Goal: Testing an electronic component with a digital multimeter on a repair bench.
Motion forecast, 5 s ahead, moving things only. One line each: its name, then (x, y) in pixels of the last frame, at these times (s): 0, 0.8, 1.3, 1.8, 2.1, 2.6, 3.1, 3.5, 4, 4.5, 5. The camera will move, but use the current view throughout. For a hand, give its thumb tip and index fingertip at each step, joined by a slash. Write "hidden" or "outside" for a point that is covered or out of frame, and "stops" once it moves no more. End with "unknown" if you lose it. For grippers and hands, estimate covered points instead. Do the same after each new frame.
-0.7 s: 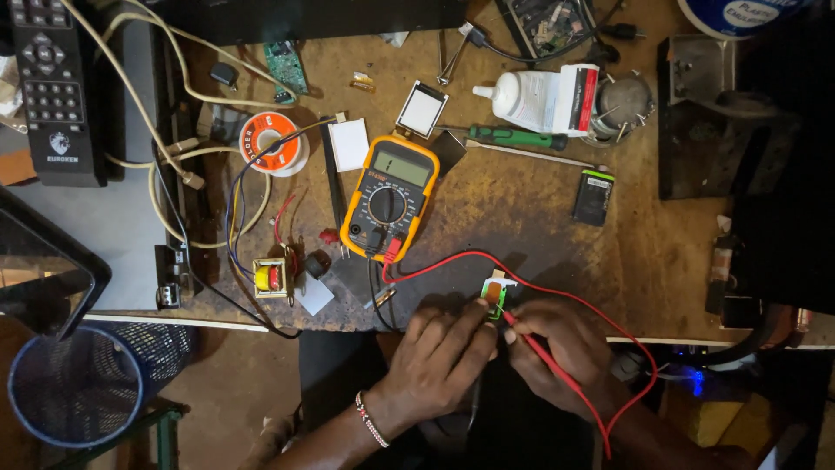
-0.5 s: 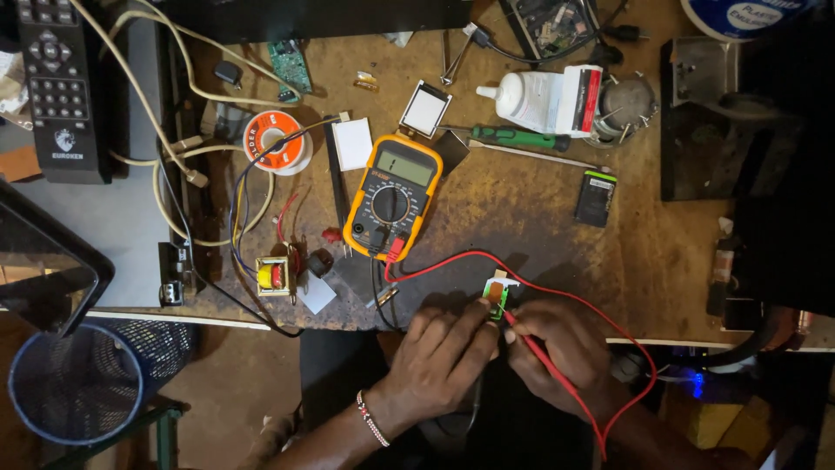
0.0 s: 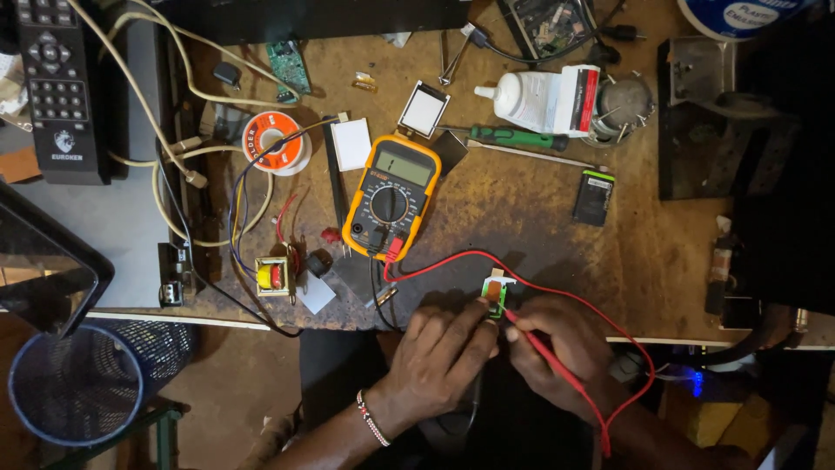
red multimeter probe: (541, 351) (543, 333) (549, 342) (541, 342) (541, 342) (539, 343) (539, 346) (537, 343) (536, 344) (542, 339) (541, 337)
right hand: (516, 328)/(519, 324) (521, 318)/(516, 303) (518, 329)/(514, 320) (514, 324)/(506, 316) (512, 326)/(506, 312) (512, 324)/(504, 312) (514, 323)/(507, 312) stops

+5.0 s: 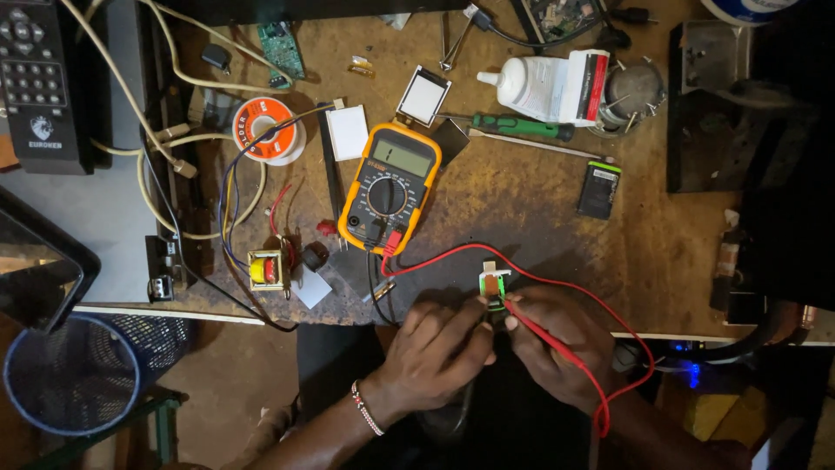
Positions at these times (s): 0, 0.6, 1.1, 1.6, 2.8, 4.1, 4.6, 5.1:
small green and white USB charger module: (492, 287) (493, 288) (493, 288) (488, 293) (543, 225) (545, 251) (550, 260) (549, 265)
red multimeter probe: (543, 334) (565, 325) (576, 247) (568, 195) stops
black multimeter probe: (476, 349) (472, 349) (472, 332) (457, 342) hidden hidden hidden hidden
left hand: (495, 348)/(484, 334) (485, 358)/(479, 339) (480, 338)/(494, 330) (472, 342)/(482, 322) (476, 243)/(492, 212) (563, 288)/(558, 263) (568, 296)/(563, 271) (546, 294)/(536, 300)
right hand: (514, 318)/(513, 307) (534, 318)/(530, 307) (594, 263)/(551, 249) (490, 322)/(498, 295) (570, 247)/(560, 231) (553, 253)/(545, 221) (559, 260)/(555, 237) (587, 273)/(566, 242)

